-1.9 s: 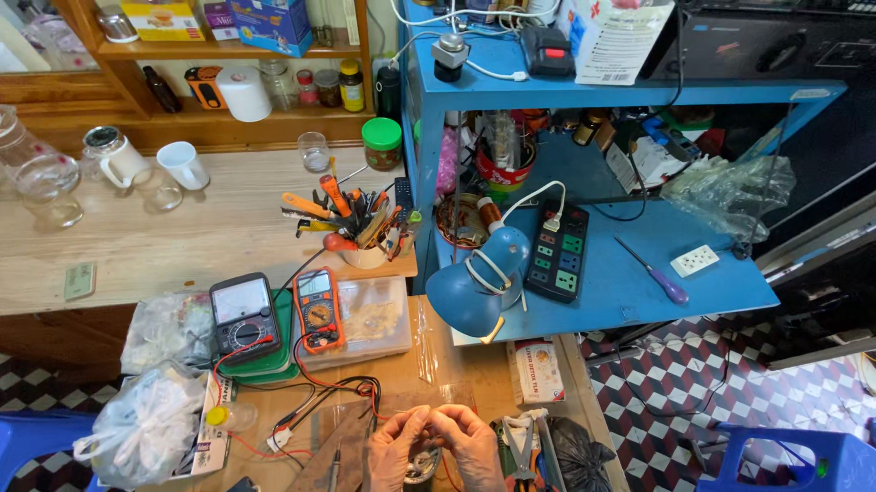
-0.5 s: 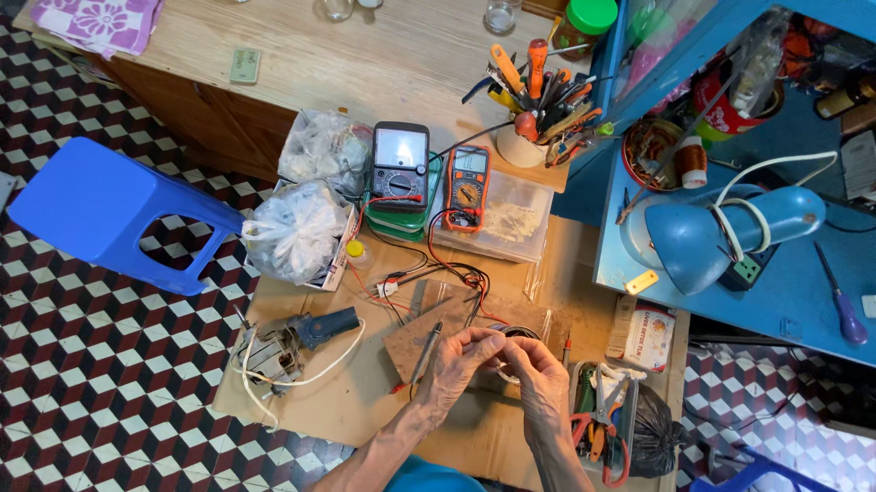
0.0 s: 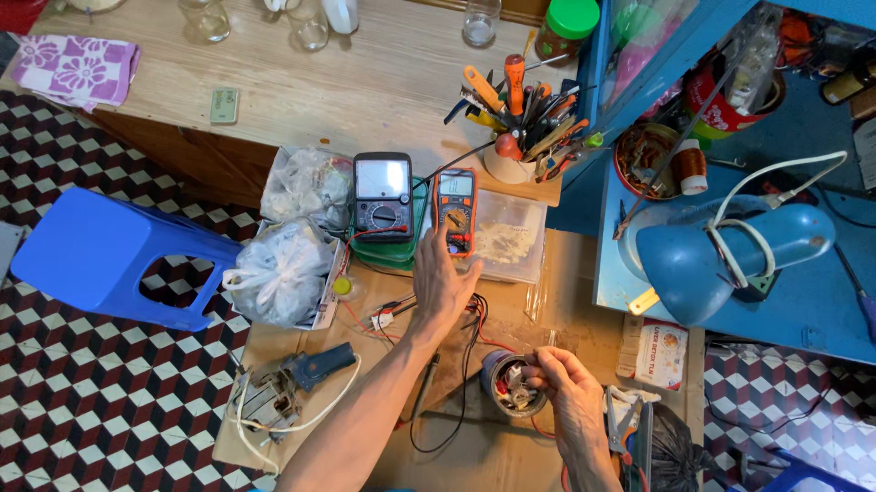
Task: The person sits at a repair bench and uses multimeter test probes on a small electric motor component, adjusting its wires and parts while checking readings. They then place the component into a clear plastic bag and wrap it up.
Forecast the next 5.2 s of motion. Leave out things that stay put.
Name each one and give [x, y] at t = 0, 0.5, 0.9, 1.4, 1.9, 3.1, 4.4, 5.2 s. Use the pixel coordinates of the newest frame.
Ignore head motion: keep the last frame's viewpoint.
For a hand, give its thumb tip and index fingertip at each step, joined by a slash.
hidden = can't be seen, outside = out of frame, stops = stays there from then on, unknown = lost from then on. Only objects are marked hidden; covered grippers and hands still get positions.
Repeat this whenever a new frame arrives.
orange digital multimeter: [454, 212] [457, 248] [384, 323] stops
thin wire piece: [527, 347] [527, 347] [524, 322] [523, 319] hidden [518, 274] hidden hidden
left hand: [479, 262]/[441, 224] [448, 296]/[433, 236] [382, 368]/[366, 313] [448, 309]/[429, 289] [451, 257]/[451, 270] [466, 211]/[461, 224] [466, 212]/[452, 235] [433, 322]/[436, 273]
right hand: [547, 355]/[537, 352] [555, 361]/[545, 357] [547, 339]/[536, 335] [538, 333]/[528, 331] [511, 292]/[503, 290] [527, 278]/[524, 276] [506, 280]/[506, 269] [511, 326]/[510, 288]

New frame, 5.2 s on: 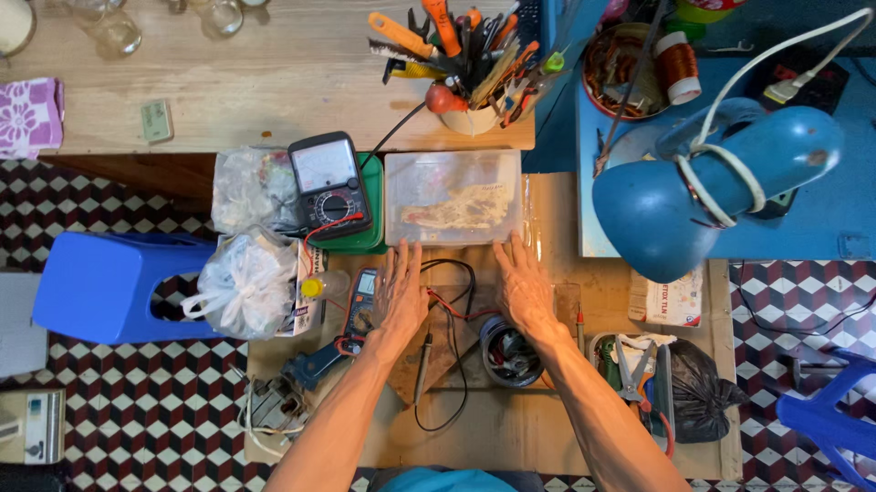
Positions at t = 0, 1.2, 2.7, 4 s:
left hand: [425, 291]/[415, 241] [340, 368]/[320, 345] [501, 416]/[496, 390] [437, 388]/[419, 370]
right hand: [506, 280]/[498, 240] [537, 395]/[544, 373] [686, 409]/[708, 392] [688, 406]/[712, 386]

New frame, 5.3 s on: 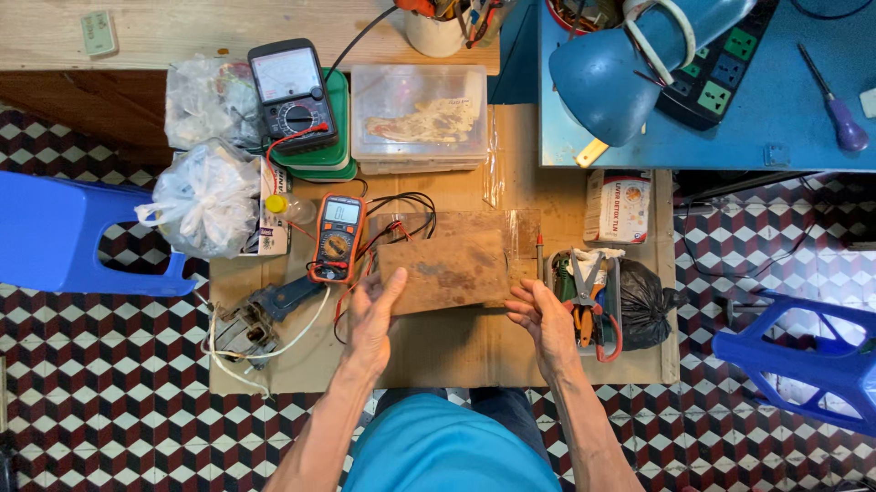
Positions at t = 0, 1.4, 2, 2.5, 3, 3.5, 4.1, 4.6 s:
brown wooden block: [443, 271] [384, 272] [387, 273] [477, 271] stops
black plastic bag: [643, 303] [643, 303] [643, 303] [643, 303] [635, 307] [646, 299] [634, 299] [668, 315]
left hand: [400, 277]/[393, 270] [331, 285]/[333, 281] [336, 285]/[334, 280] [442, 264]/[432, 263] [433, 263]/[398, 244] [633, 313]/[634, 293] [605, 299]/[607, 291] [621, 314]/[636, 299]
right hand: [542, 286]/[524, 283] [487, 284]/[490, 256] [466, 273]/[471, 262] [594, 395]/[597, 378] [643, 311]/[650, 304] [628, 316]/[629, 315] [612, 319]/[619, 304] [661, 323]/[660, 315]

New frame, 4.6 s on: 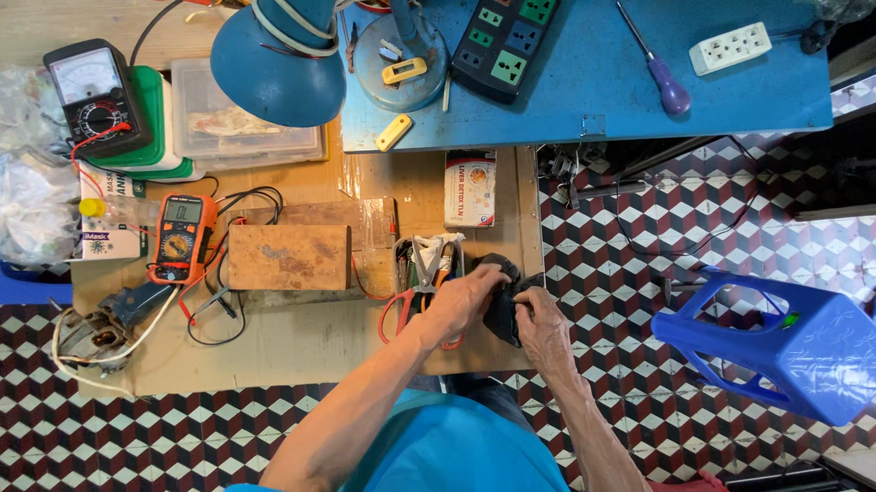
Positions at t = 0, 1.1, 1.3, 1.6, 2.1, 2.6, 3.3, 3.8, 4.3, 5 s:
black plastic bag: [504, 297] [509, 281] [514, 276] [502, 269] [511, 270] [516, 288] [494, 278] [493, 282] [469, 278] [469, 278]
clear plastic bag: hidden hidden hidden hidden [518, 285] [518, 285] [505, 274] [525, 262] [545, 254] [554, 256]
left hand: [488, 298]/[501, 282] [473, 266]/[473, 258] [472, 274]/[471, 266] [477, 281]/[470, 261] [529, 315]/[524, 308] [455, 281]/[465, 266] [457, 304]/[460, 252] [481, 275]/[476, 250] [483, 251]/[504, 247] [492, 261]/[506, 243]
right hand: [520, 306]/[520, 297] [541, 317]/[548, 310] [530, 308]/[539, 290] [505, 285]/[505, 273] [510, 320]/[536, 293] [530, 323]/[547, 305] [532, 285]/[536, 274] [569, 261]/[558, 249] [605, 263]/[593, 252] [612, 267]/[596, 252]

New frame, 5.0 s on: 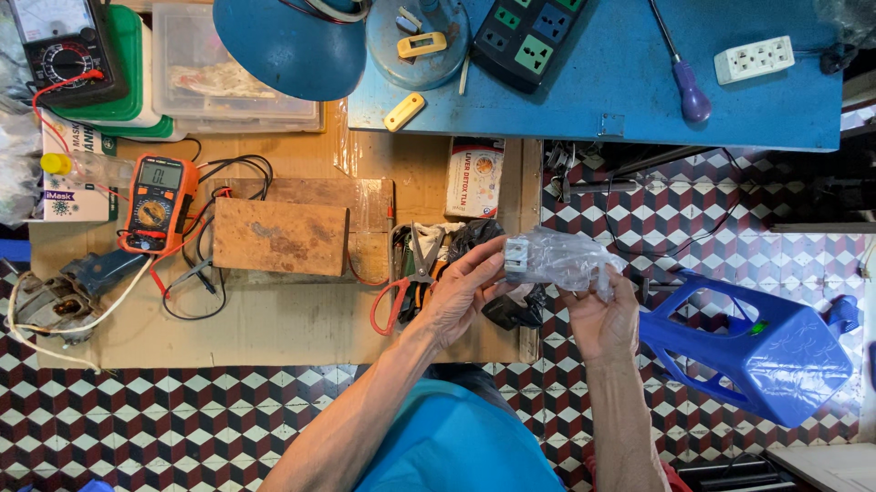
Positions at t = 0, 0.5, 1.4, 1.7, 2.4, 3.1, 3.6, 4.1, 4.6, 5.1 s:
clear plastic bag: [564, 261] [562, 263] [454, 240] [418, 286] [296, 240] [258, 246] [238, 229] [218, 216] [274, 240] [268, 225]
small grey and black switch component: [520, 258] [522, 260] [472, 266] [413, 262] [278, 254] [282, 244] [276, 244] [270, 243] [288, 236] [298, 228]
left hand: [494, 257]/[509, 239] [496, 260]/[509, 242] [462, 240]/[486, 237] [417, 250]/[434, 237] [240, 235]/[273, 217] [247, 225]/[286, 218] [256, 219]/[295, 214] [276, 218]/[310, 215] [253, 218]/[291, 212] [269, 228]/[286, 200]
right hand: [612, 271]/[596, 254] [607, 272]/[597, 258] [489, 371]/[476, 333] [466, 310]/[461, 276] [453, 277]/[448, 259] [327, 272]/[336, 250] [274, 257]/[299, 235] [262, 238]/[256, 223] [309, 240]/[315, 226] [320, 232]/[323, 211]

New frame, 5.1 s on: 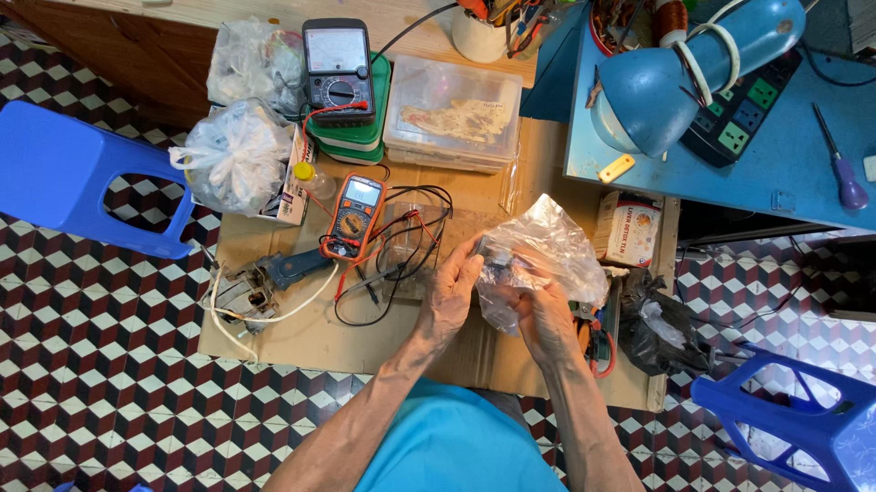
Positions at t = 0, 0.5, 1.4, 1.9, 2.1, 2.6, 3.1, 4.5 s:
clear plastic bag: [539, 260] [520, 264] [509, 269] [495, 261] [485, 260] [488, 263] [491, 257] [480, 220]
small grey and black switch component: [498, 262] [506, 268] [494, 277] [478, 269] [474, 265] [478, 272] [481, 265] [486, 281]
left hand: [480, 259]/[489, 237] [507, 304]/[507, 274] [466, 272]/[465, 261] [455, 254]/[454, 247] [429, 249]/[434, 241] [434, 248]/[449, 245] [434, 232]/[438, 240] [431, 220]/[447, 207]
right hand: [522, 269]/[514, 250] [543, 258]/[511, 245] [507, 255]/[489, 249] [477, 250]/[476, 248] [476, 245]/[469, 247] [475, 259]/[476, 247] [488, 260]/[488, 249] [486, 279]/[487, 271]

